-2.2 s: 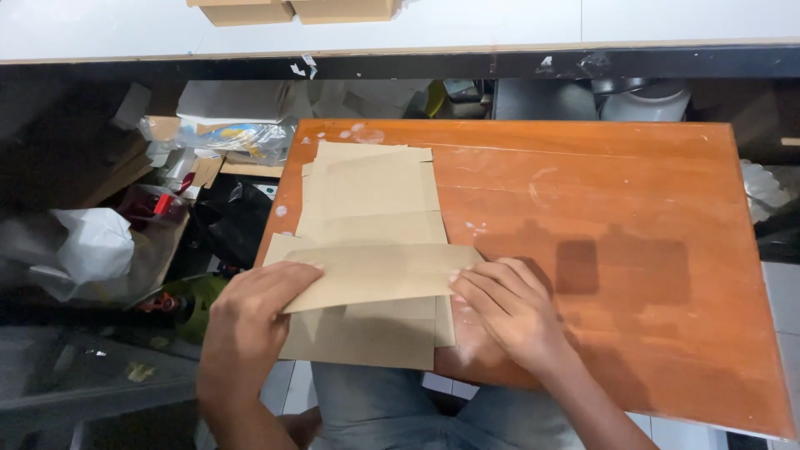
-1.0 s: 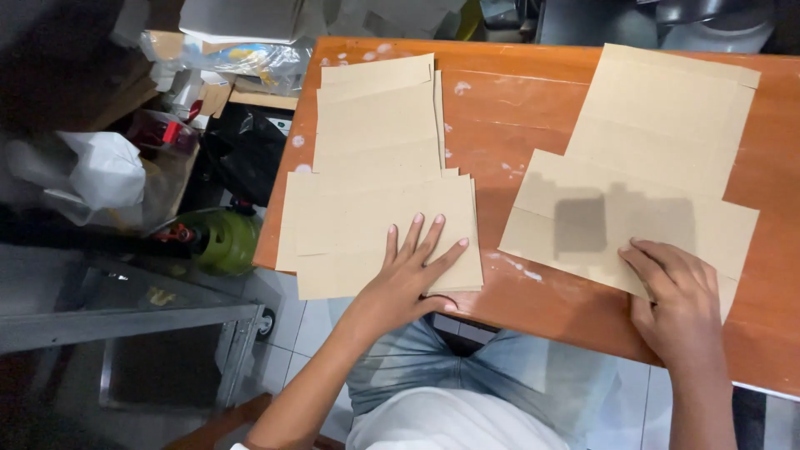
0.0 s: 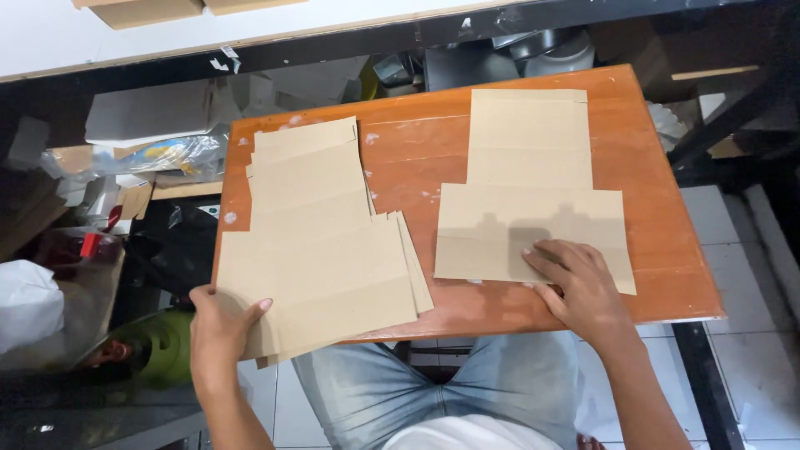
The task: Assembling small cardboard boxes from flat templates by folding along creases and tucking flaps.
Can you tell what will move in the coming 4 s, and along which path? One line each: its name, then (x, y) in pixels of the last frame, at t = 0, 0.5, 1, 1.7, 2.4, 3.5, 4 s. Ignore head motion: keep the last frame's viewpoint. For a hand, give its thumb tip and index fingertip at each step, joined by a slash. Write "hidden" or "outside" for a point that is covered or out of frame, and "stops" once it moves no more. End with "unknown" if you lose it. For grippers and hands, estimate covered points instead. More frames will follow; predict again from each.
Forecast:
left hand: (267, 302)/(216, 295) (272, 296)/(212, 286) (487, 274)/(492, 268) (510, 302)/(511, 262) (506, 298)/(508, 258) (505, 290)/(491, 255) (495, 265)/(494, 276)
right hand: (531, 282)/(526, 255) (542, 288)/(533, 263) (549, 276)/(541, 262) (516, 279)/(515, 263) (534, 288)/(552, 264) (548, 264)/(571, 250) (522, 266)/(561, 257)

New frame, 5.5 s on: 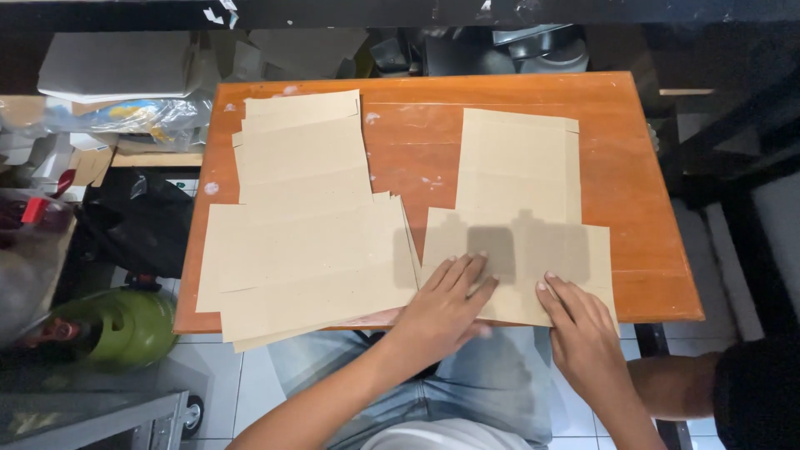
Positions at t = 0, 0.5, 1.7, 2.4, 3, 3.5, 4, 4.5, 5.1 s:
brown cardboard box template: (518, 225) (511, 217) (501, 189) (512, 189) (508, 191) (515, 187) (514, 188) (510, 183) (511, 178)
left hand: (480, 321)/(490, 278) (461, 323)/(497, 254) (494, 265)/(501, 221) (497, 274)/(500, 235) (480, 264)/(482, 235) (535, 270)/(529, 236) (491, 257)/(491, 225) (508, 268)/(499, 228) (447, 264)/(449, 220)
right hand: (561, 323)/(538, 289) (589, 296)/(560, 275) (536, 183)/(533, 147) (485, 279)/(502, 236) (541, 262)/(564, 256) (539, 256)/(555, 249) (540, 258)/(554, 255) (516, 188)/(528, 132) (517, 181)/(518, 144)

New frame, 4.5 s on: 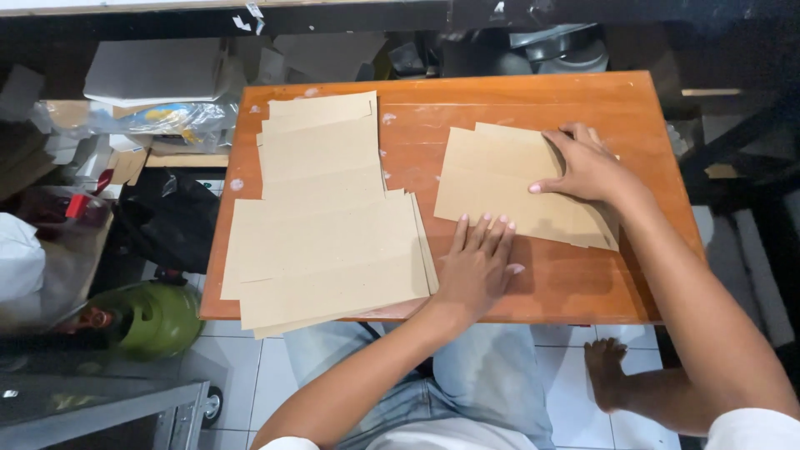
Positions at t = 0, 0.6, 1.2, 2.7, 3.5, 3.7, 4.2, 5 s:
brown cardboard box template: (525, 185) (527, 181) (521, 237) (520, 236) (511, 236) (516, 236) (516, 236) (510, 229)
left hand: (521, 268)/(513, 229) (460, 260)/(463, 218) (471, 150)/(473, 129) (481, 138)/(481, 133) (506, 163)/(501, 130) (491, 158)/(489, 131) (533, 156)/(520, 128) (505, 212)/(505, 177)
right hand: (531, 190)/(545, 135) (533, 183)/(535, 147) (538, 323)/(513, 292) (519, 139)/(515, 133) (503, 154)/(513, 131) (521, 154)/(527, 132) (529, 155)/(539, 134) (526, 147)/(536, 124)

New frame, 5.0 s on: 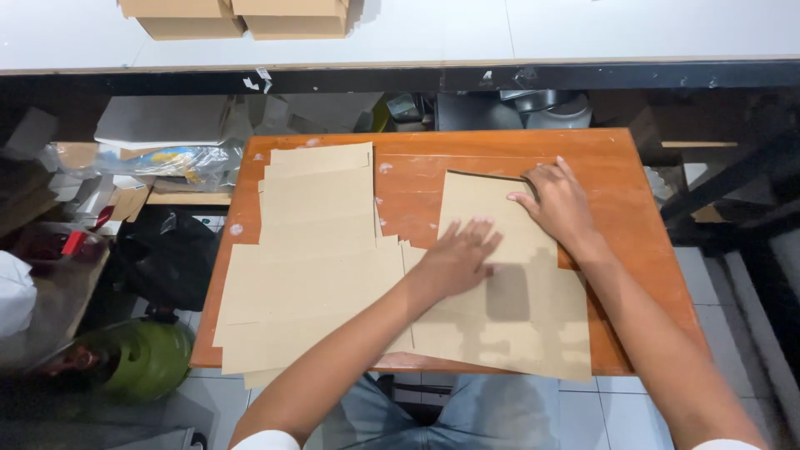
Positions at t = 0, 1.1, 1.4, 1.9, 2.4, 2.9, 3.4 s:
left hand: (495, 260)/(494, 225) (497, 258)/(491, 239) (488, 243)/(480, 206) (492, 244)/(466, 203) (531, 246)/(511, 209) (464, 235)/(458, 211) (503, 340)/(511, 304)
right hand: (514, 195)/(523, 174) (534, 267)/(520, 225) (475, 237)/(485, 208) (495, 238)/(506, 205) (518, 232)/(524, 207) (501, 284)/(511, 216) (519, 275)/(494, 212)

